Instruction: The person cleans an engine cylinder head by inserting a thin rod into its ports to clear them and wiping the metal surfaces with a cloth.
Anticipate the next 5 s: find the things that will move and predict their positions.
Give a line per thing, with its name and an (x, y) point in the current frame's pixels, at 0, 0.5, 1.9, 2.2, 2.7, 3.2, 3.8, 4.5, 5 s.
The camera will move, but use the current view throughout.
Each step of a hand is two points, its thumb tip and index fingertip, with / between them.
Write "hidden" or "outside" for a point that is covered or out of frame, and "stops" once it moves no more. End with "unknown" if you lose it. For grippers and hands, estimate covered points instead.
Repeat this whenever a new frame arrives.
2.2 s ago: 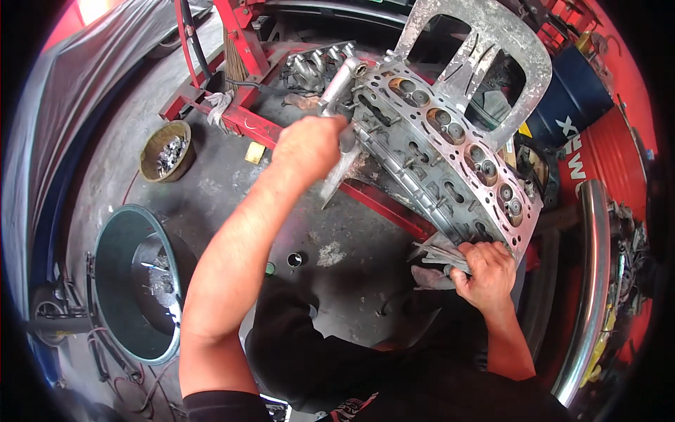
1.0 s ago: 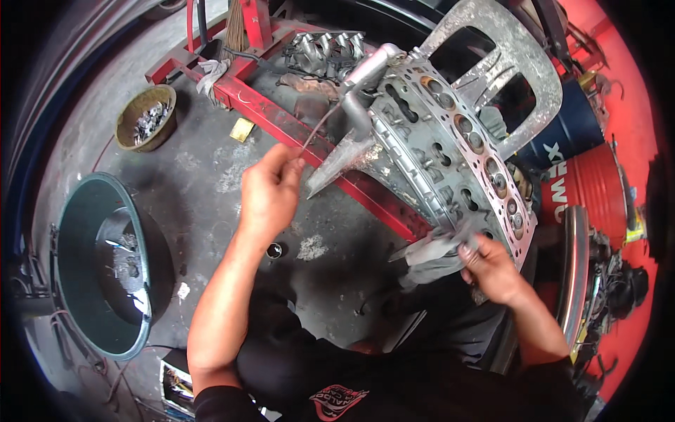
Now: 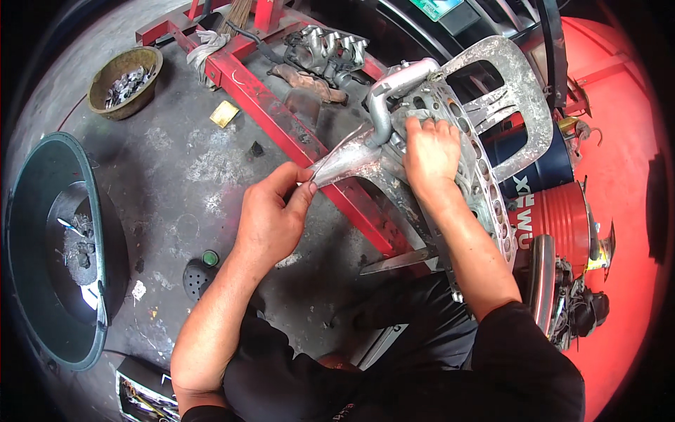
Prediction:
thin metal rod: (335, 151) (380, 148) (388, 139) (385, 117) (393, 127) (386, 120) hidden hidden hidden
grey cloth rag: (399, 148) (445, 226) (483, 277) (481, 274) (482, 275) (480, 275) (542, 293) (561, 294) (537, 334)
left hand: (312, 187)/(309, 182) (355, 175)/(365, 160) (371, 139)/(381, 132) (364, 125)/(374, 116) (364, 139)/(386, 121) (354, 137)/(376, 119) (372, 151)/(380, 132) (392, 161)/(390, 144) (361, 153)/(376, 133)
right hand: (421, 148)/(420, 133) (479, 277)/(478, 270) (492, 269)/(498, 269) (493, 268)/(499, 267) (494, 269)/(500, 268) (491, 268)/(498, 268) (566, 331)/(579, 305) (545, 332)/(554, 316) (527, 323)/(537, 310)

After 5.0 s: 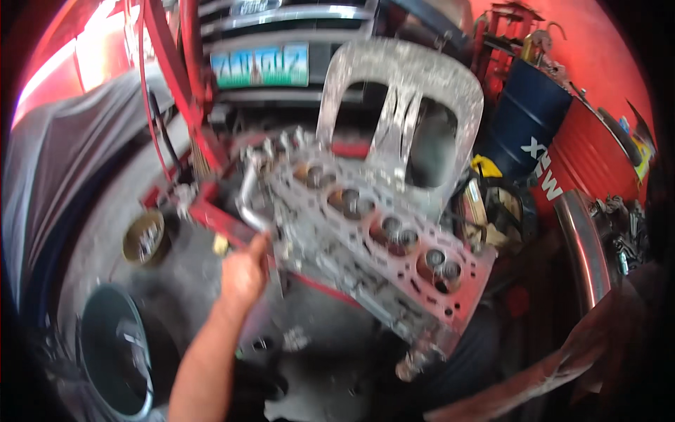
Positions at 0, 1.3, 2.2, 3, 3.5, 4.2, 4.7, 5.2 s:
grey cloth rag: (538, 375) (422, 341) (420, 340) (420, 341) (418, 343) (419, 352) (383, 390) (367, 357)
left hand: (261, 256)/(267, 235) (277, 255)/(281, 241) (283, 263)/(290, 250) (280, 266)/(290, 251) (278, 258)/(285, 238) (281, 266)/(290, 245) (269, 248)/(273, 236) (266, 253)/(272, 242)
right hand: (515, 363)/(529, 339) (423, 325)/(423, 323) (424, 325)/(425, 322) (420, 326)/(422, 326) (422, 325)/(421, 324) (457, 347)/(462, 334) (376, 367)/(378, 354) (369, 369)/(373, 356)

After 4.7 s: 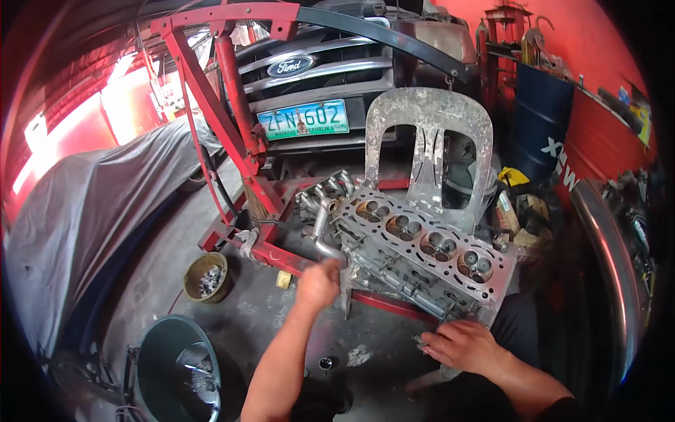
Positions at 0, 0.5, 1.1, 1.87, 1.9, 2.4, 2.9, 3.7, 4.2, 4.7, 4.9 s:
thin metal rod: hidden hidden hidden (332, 261) (319, 265) (355, 299) (351, 305) (321, 304) (324, 307) (326, 311) (319, 308)
grey cloth rag: (435, 369) (420, 343) (424, 341) (400, 357) (389, 354) (304, 336) (353, 331) (374, 274) (351, 283) (355, 287) (337, 302)
left hand: (334, 272)/(337, 263) (332, 277)/(336, 268) (332, 278)/(335, 262) (325, 290)/(324, 275) (318, 290)/(314, 276) (358, 318)/(355, 308) (355, 324)/(356, 309) (330, 325)/(332, 317) (332, 328)/(335, 320) (333, 329)/(337, 322) (328, 327)/(333, 321)
right hand: (427, 351)/(428, 339) (422, 353)/(424, 341) (426, 347)/(429, 339) (407, 359)/(397, 342) (402, 354)/(394, 337) (312, 344)/(305, 330) (354, 312)/(354, 315) (363, 259)/(375, 234) (346, 258)/(352, 243) (352, 274)/(358, 260) (336, 314)/(340, 298)

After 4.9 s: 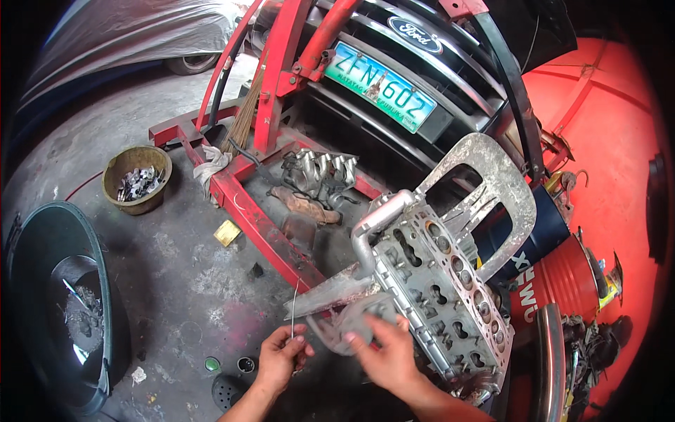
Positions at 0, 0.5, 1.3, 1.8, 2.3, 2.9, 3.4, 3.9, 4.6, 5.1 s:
thin metal rod: (294, 307) (336, 311) (303, 299) (294, 309) (254, 298) hidden hidden (355, 254) (351, 254) (368, 261)
grey cloth rag: (353, 322) (350, 343) (372, 306) (360, 316) (333, 319) (451, 402) (457, 383) (462, 385) stops
left hand: (302, 339)/(306, 331) (345, 346)/(342, 337) (321, 325)/(324, 321) (310, 332)/(315, 328) (275, 323)/(284, 321) (348, 293)/(351, 283) (345, 281)/(348, 267) (335, 268)/(335, 256) (329, 267)/(327, 260) (349, 277)/(354, 266)
right hand: (347, 338)/(359, 318) (369, 332)/(360, 342) (411, 272)/(410, 271) (379, 245)/(383, 249) (311, 332)/(317, 331) (452, 395)/(458, 392) (452, 400)/(464, 397) stops

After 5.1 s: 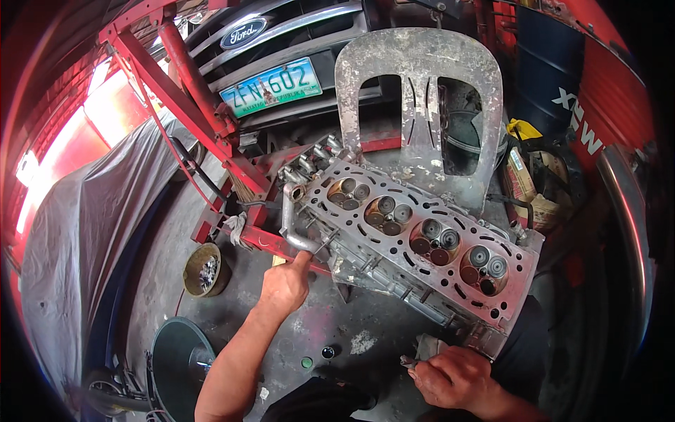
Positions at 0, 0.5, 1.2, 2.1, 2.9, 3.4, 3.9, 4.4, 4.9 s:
grey cloth rag: (425, 348) (429, 350) (427, 351) (415, 360) (409, 351) (431, 352) stops
left hand: (306, 270)/(307, 259) (305, 262)/(306, 258) (314, 268)/(314, 265) (321, 264)/(317, 249) (338, 265)/(334, 253) (347, 262)/(339, 251) (347, 259)/(340, 248) (338, 262)/(340, 257) (343, 260)/(343, 252)
right hand: (416, 371)/(421, 370) (416, 373)/(420, 370) (417, 368)/(422, 366) (428, 364)/(436, 363) (436, 354)/(439, 352) (453, 348)/(455, 350) (457, 348)/(459, 351) (463, 351)/(463, 350) (465, 348)/(465, 349)

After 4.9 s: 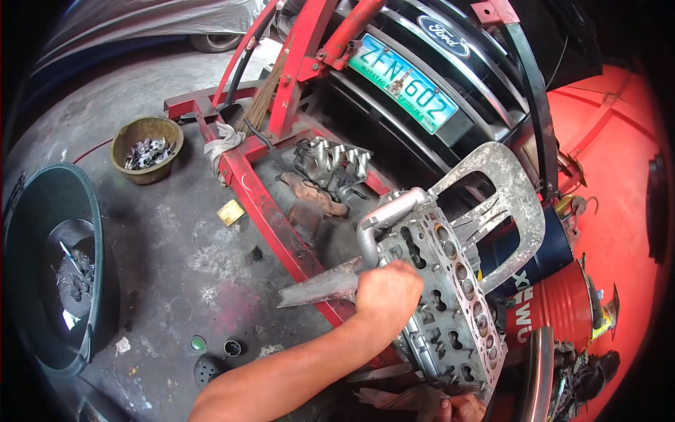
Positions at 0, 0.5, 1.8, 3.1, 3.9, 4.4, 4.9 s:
thin metal rod: hidden hidden hidden (367, 277) (368, 261) hidden hidden
grey cloth rag: (406, 401) (421, 403) (446, 400) (426, 406) stops
left hand: (394, 287)/(392, 278) (365, 283)/(361, 262) (347, 261)/(344, 255) (354, 276)/(355, 273) (357, 280)/(357, 274) stops
right hand: (444, 402)/(447, 402) (440, 404)/(447, 404) (433, 413)/(446, 412) (439, 406)/(450, 406) (444, 402)/(454, 399) stops

